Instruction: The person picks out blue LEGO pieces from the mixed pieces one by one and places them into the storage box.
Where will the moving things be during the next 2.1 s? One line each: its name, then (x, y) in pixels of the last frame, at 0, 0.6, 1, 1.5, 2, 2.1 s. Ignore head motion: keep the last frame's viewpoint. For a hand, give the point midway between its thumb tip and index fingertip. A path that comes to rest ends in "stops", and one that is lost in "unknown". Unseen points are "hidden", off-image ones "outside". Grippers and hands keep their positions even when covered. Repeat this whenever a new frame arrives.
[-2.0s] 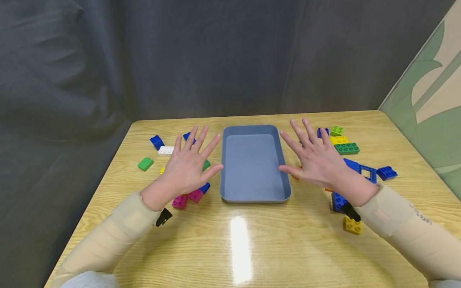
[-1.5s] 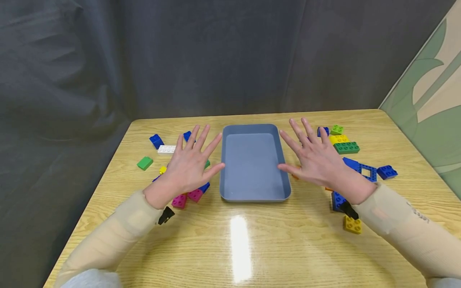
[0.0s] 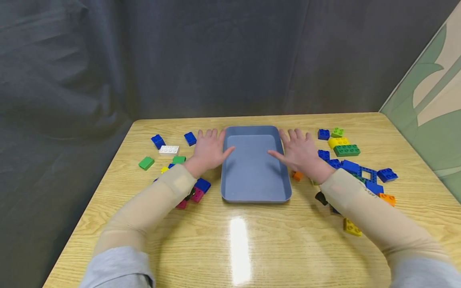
left hand: (235, 138) (232, 147) (231, 155) (228, 158) stops
right hand: (280, 142) (287, 155) (289, 157) (289, 158) (288, 158) (288, 154)

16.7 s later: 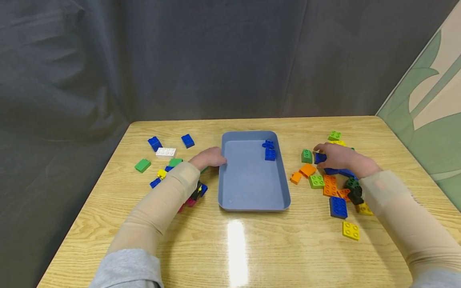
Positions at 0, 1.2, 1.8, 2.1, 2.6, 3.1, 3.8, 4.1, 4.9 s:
blue square LEGO brick: (321, 158) (322, 151) (314, 143) (305, 141) (286, 143) (276, 153) (271, 163) stops
right hand: (321, 159) (324, 153) (316, 145) (306, 143) (289, 145) (276, 157) (273, 165) stops

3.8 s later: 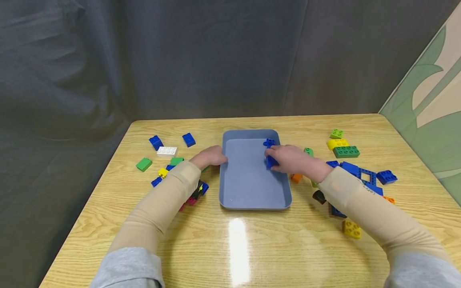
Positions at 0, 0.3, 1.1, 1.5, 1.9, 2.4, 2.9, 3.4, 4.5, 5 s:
blue square LEGO brick: (332, 165) (332, 165) (332, 165) (332, 165) (332, 165) (332, 165) (332, 165) (332, 165) (332, 163) (328, 155)
right hand: (274, 164) (274, 166) (275, 166) (276, 162) (283, 155) (307, 145) (327, 153) (334, 165) (333, 164) (329, 157)

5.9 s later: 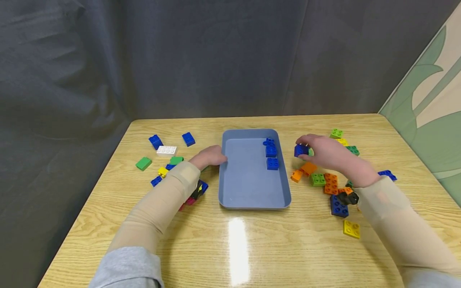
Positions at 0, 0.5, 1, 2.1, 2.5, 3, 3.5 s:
blue square LEGO brick: (302, 150) (284, 159) (275, 168) (274, 175) stops
right hand: (304, 152) (285, 161) (277, 170) (276, 178) (276, 178) (278, 175) (280, 169)

